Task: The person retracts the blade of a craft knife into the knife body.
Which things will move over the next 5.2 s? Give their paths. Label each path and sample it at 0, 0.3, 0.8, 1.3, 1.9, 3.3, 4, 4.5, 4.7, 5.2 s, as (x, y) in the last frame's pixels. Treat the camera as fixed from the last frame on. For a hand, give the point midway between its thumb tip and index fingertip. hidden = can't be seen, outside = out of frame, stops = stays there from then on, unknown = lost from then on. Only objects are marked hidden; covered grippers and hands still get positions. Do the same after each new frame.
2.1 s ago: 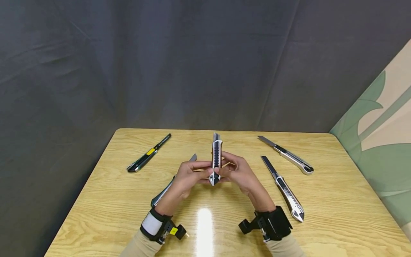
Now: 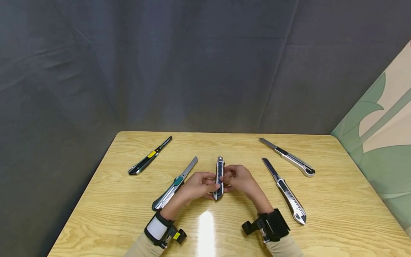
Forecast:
black and silver craft knife: (220, 178) (221, 180) (219, 183) (213, 184) stops
teal and silver craft knife: (173, 187) (173, 187) (173, 187) (173, 187) (173, 187) (174, 187) (174, 182) (179, 172) (181, 169) (185, 167)
left hand: (224, 181) (224, 181) (218, 179) (194, 168) (175, 166) (181, 190) (181, 186) (185, 174) (186, 171) (189, 168)
right hand: (225, 175) (226, 176) (225, 177) (227, 168) (210, 162) (192, 179) (189, 172) (189, 161) (190, 160) (194, 156)

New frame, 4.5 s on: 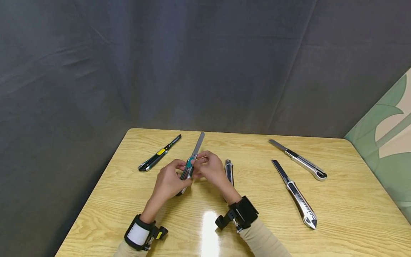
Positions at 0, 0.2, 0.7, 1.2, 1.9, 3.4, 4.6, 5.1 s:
teal and silver craft knife: (188, 171) (190, 167) (195, 165) (197, 166) (198, 163) (199, 166) stops
left hand: (193, 172) (195, 170) (198, 167) (199, 172) stops
right hand: (199, 160) (199, 159) (203, 155) (205, 154) (202, 153) (202, 156) (201, 160) (201, 160)

